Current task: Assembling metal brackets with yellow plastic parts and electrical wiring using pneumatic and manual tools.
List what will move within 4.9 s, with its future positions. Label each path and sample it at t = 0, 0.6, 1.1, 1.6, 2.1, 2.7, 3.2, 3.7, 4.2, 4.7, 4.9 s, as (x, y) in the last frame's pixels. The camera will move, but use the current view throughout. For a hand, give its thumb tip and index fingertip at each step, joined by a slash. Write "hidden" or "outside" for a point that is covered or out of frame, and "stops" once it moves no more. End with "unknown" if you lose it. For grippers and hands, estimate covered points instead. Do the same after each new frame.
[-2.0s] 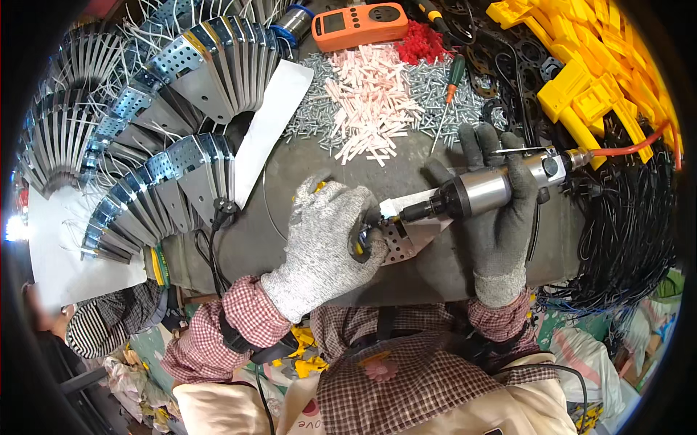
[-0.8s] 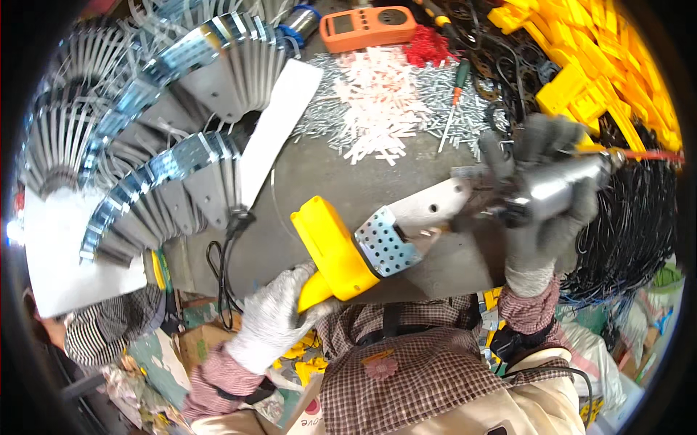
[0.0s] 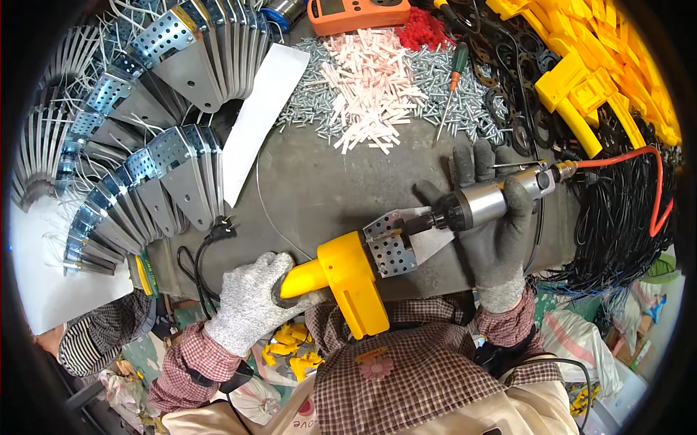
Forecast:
silver pneumatic screwdriver: (492, 201) (498, 210) (501, 228) (495, 220) (500, 220) (591, 205) stops
assembled yellow-handled heating tool with cord: (363, 261) (358, 254) (357, 256) (351, 261) (348, 254) (407, 285) (335, 223) (323, 208) stops
white sticker sheet with green dots: (259, 120) (259, 120) (259, 120) (259, 120) (259, 120) (259, 120) (259, 120) (275, 73) (287, 88) (295, 78) (293, 61)
left hand: (318, 300)/(289, 270) (315, 294)/(285, 270) (314, 294)/(286, 272) (316, 297)/(286, 269) (313, 299)/(288, 267) (306, 279)/(348, 265) (456, 183)/(416, 159) (291, 103)/(282, 93) (295, 89)/(292, 61) (301, 66)/(298, 47) (299, 61)/(292, 41)
right hand: (520, 189)/(505, 153) (523, 202)/(509, 166) (524, 213)/(510, 174) (519, 198)/(494, 160) (541, 200)/(512, 162) (228, 250)/(225, 245) outside outside (323, 49)/(287, 30) (318, 36)/(319, 7) (313, 47)/(310, 22)

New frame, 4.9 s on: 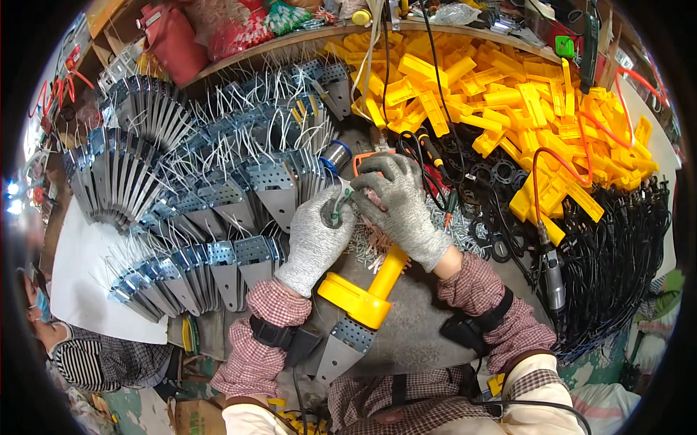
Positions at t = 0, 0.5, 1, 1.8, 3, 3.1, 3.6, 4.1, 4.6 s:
assembled yellow-handled heating tool with cord: (356, 304) (356, 304) (351, 307) (274, 385) hidden hidden hidden hidden hidden
white sticker sheet with green dots: (344, 207) (338, 199) (322, 239) stops
metal heating plate with perforated bracket: hidden hidden hidden hidden (409, 324) (419, 325) (420, 317) (432, 311) (431, 312)
black ring gasket: hidden hidden hidden hidden hidden hidden hidden (360, 327) (340, 314)
left hand: (349, 208)/(344, 192) (339, 242)/(331, 203) (354, 376)/(360, 343) (321, 373)/(304, 362) (391, 327)/(385, 298) (407, 349)/(397, 300) (404, 353)/(380, 306) (344, 338)/(349, 319) (346, 318)/(342, 314)
right hand: (359, 201)/(358, 185) (366, 214)/(367, 204) (381, 224)/(361, 218) (390, 302)/(369, 278) (449, 340)/(438, 329) (497, 195)/(492, 183) (481, 200)/(484, 196) (383, 336)/(364, 306) (382, 329)/(374, 303)

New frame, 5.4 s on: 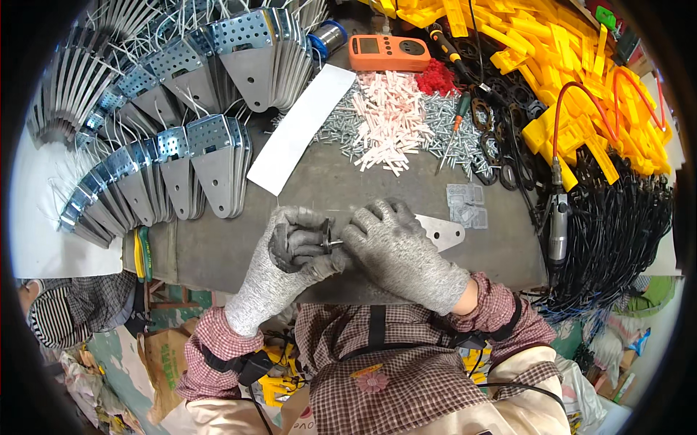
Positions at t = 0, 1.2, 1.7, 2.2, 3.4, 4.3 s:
metal heating plate with perforated bracket: (425, 232) (418, 237) (416, 240) (401, 241) (411, 240) (414, 232)
black ring gasket: (328, 237) (381, 236) hidden hidden hidden hidden
yellow plastic handle shell: hidden (345, 256) (347, 254) (341, 259) (350, 272) (358, 276)
left hand: (331, 259)/(315, 208) (333, 259)/(342, 191) (363, 312)/(380, 236) (351, 319)/(384, 253) (354, 320)/(380, 262) (365, 325)/(388, 239)
right hand: (354, 254)/(352, 233) (439, 277)/(445, 228) (460, 160)/(463, 146) (405, 242)/(402, 231) (470, 183)/(484, 179) (402, 271)/(401, 261)

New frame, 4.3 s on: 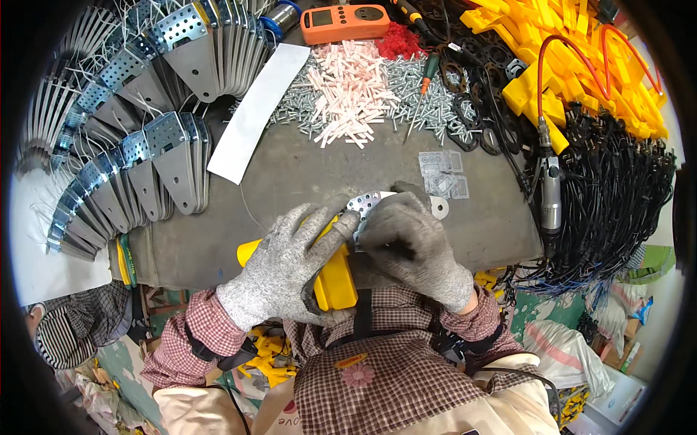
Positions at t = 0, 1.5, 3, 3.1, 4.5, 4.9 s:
silver pneumatic screwdriver: (550, 196) (468, 184) (473, 189) (473, 189) (552, 166) (550, 173)
metal heating plate with perforated bracket: (381, 209) (387, 221) (380, 200) (380, 199) (309, 243) (309, 243)
yellow plastic handle shell: (325, 261) (325, 256) (335, 256) (335, 255) (375, 243) (375, 243)
black power cord with blue and brown leads: hidden hidden hidden hidden (512, 169) (487, 185)
left hand: (340, 312)/(352, 219) (340, 309)/(362, 242) (350, 301)/(359, 219) (350, 301)/(359, 218) (356, 181)/(348, 157) (351, 127)/(349, 116)
right hand: (372, 253)/(367, 242) (498, 165)/(492, 147) (490, 165)/(486, 148) (490, 165)/(486, 148) (536, 195)/(544, 183) (502, 180)/(496, 165)

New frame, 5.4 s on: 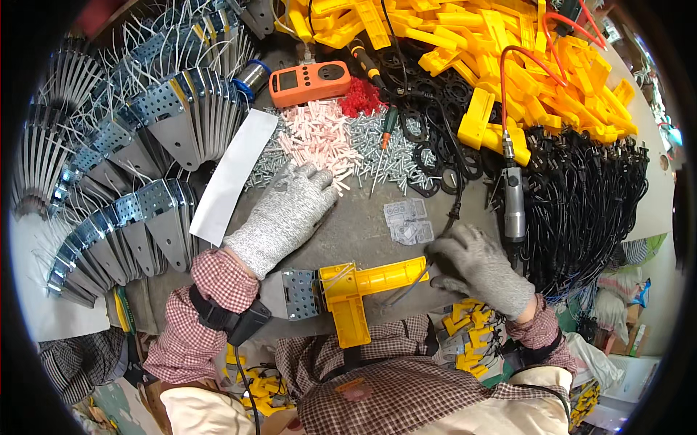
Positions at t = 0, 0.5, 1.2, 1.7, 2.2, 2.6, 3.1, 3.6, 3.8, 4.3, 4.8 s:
black power cord with blue and brown leads: (433, 259) (378, 211) (389, 209) (385, 210) (383, 208) (397, 177) (397, 177) (378, 198) (367, 209) (364, 215) (348, 219)
small pink insulating sleeve: hidden (364, 209) (337, 211) (324, 202) hidden hidden hidden (350, 228) (350, 228) (350, 228) hidden
left hand: (324, 208)/(330, 194) (358, 213)/(365, 190) (329, 209)/(331, 198) (330, 212)/(332, 193) (336, 217)/(335, 195) (328, 211)/(324, 168) (322, 207)/(325, 194) (329, 206)/(327, 186) (324, 204)/(325, 194) (328, 217)/(327, 205) (359, 227)/(359, 212)
right hand: (438, 285)/(435, 263) (387, 224)/(374, 187) (368, 223)/(368, 205) (365, 226)/(363, 208) (360, 221)/(361, 204) (386, 191)/(383, 159) (392, 185)/(386, 172) (373, 209)/(375, 203) (367, 221)/(368, 211) (363, 229)/(365, 214) (374, 216)/(354, 185)

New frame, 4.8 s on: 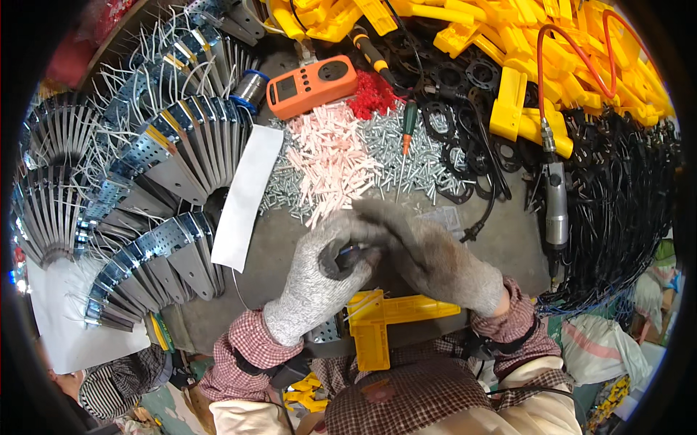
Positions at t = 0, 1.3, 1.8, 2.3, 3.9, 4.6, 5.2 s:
black power cord with blue and brown leads: (365, 246) (408, 238) (415, 218) (436, 214) (389, 257) (398, 252) (402, 268)
red indicator light with wires: hidden hidden (394, 196) (382, 246) (370, 274) (361, 283) hidden
left hand: (378, 250)/(378, 233) (361, 117)/(377, 99) (362, 229)/(402, 209) (372, 275)/(376, 234) (367, 301)/(361, 296) (363, 289)/(360, 276) (362, 289)/(357, 274)
right hand: (395, 238)/(369, 206) (383, 246)/(395, 229) (417, 176)/(395, 188) (400, 219)/(398, 218) (380, 271)/(378, 263) (381, 263)/(373, 260) (377, 283)/(375, 269)

